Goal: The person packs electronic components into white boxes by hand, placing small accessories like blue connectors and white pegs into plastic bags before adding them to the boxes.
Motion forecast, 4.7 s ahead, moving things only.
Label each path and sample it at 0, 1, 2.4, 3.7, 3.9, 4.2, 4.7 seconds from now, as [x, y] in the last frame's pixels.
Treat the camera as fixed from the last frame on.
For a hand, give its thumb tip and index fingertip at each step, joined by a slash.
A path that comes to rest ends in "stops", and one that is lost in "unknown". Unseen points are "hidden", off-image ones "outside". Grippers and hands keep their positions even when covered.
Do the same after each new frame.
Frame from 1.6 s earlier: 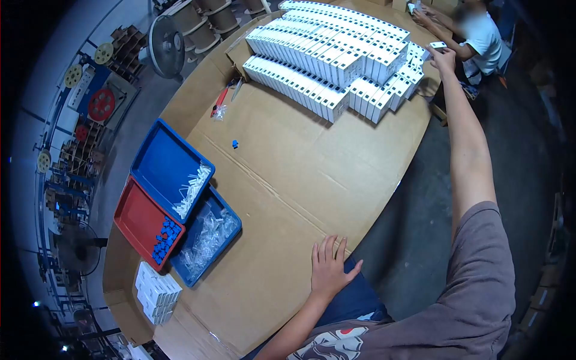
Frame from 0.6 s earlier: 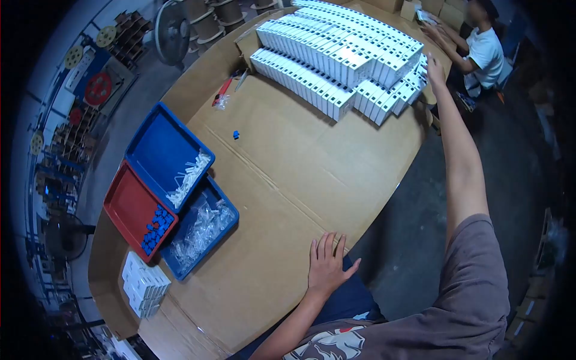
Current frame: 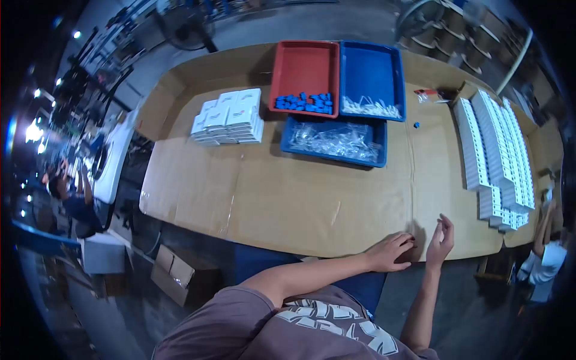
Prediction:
white product box with red logo: [250, 94] [242, 97] [233, 100] [294, 211] [295, 215] [300, 216] [302, 218]
left hand: [407, 264]/[413, 242] [237, 192]/[227, 183] [237, 191]/[227, 183] [287, 208]/[294, 191] [287, 209]/[301, 202] [292, 209]/[308, 210] [293, 211]/[308, 210]
right hand: [443, 224]/[444, 216] [230, 94]/[234, 86] [241, 102]/[240, 90] [297, 228]/[304, 193] [288, 238]/[292, 197] [291, 235]/[299, 199] [295, 237]/[301, 202]

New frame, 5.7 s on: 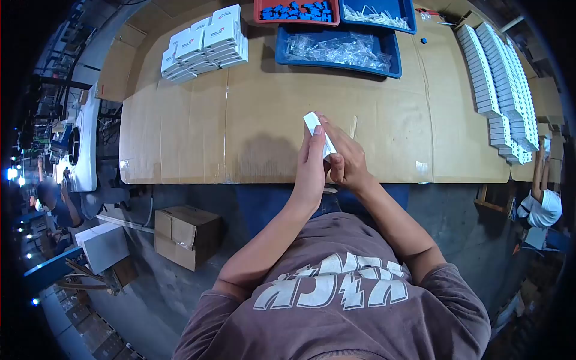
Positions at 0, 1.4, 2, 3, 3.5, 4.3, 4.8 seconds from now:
white product box with red logo: [320, 136] [319, 136] [315, 134] [303, 137] [303, 140] [293, 149] [290, 152]
left hand: [315, 129]/[326, 121] [312, 129]/[325, 123] [310, 129]/[307, 111] [303, 139]/[295, 116] [308, 149]/[287, 115] [318, 182]/[283, 121] [299, 175]/[278, 124]
right hand: [331, 151]/[323, 119] [333, 149]/[322, 122] [328, 142]/[321, 114] [313, 156]/[307, 127] [323, 142]/[310, 122] [295, 152]/[289, 134] [304, 154]/[290, 167]

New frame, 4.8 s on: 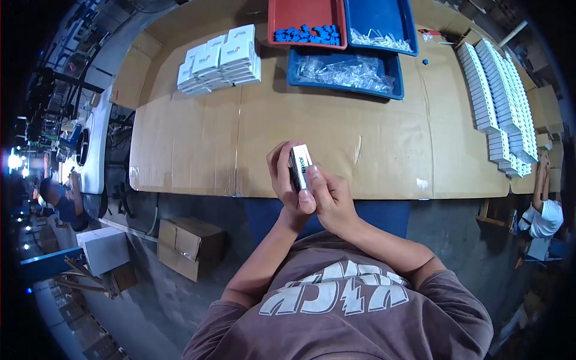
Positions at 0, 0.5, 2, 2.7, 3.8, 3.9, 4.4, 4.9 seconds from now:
white product box with red logo: [301, 167] [296, 175] [328, 175] [331, 170] [317, 162] [318, 160] [311, 156] [319, 140]
left hand: [309, 188]/[291, 142] [302, 197]/[287, 147] [313, 158]/[336, 148] [338, 196]/[318, 143] [315, 172]/[315, 139] [315, 171]/[316, 139] [310, 166]/[306, 133] [295, 122]/[329, 122]
right hand: [314, 169]/[301, 181] [310, 173]/[304, 191] [324, 202]/[327, 152] [337, 172]/[331, 149] [327, 163]/[316, 177] [328, 162]/[317, 177] [326, 156]/[311, 157] [360, 144]/[359, 134]

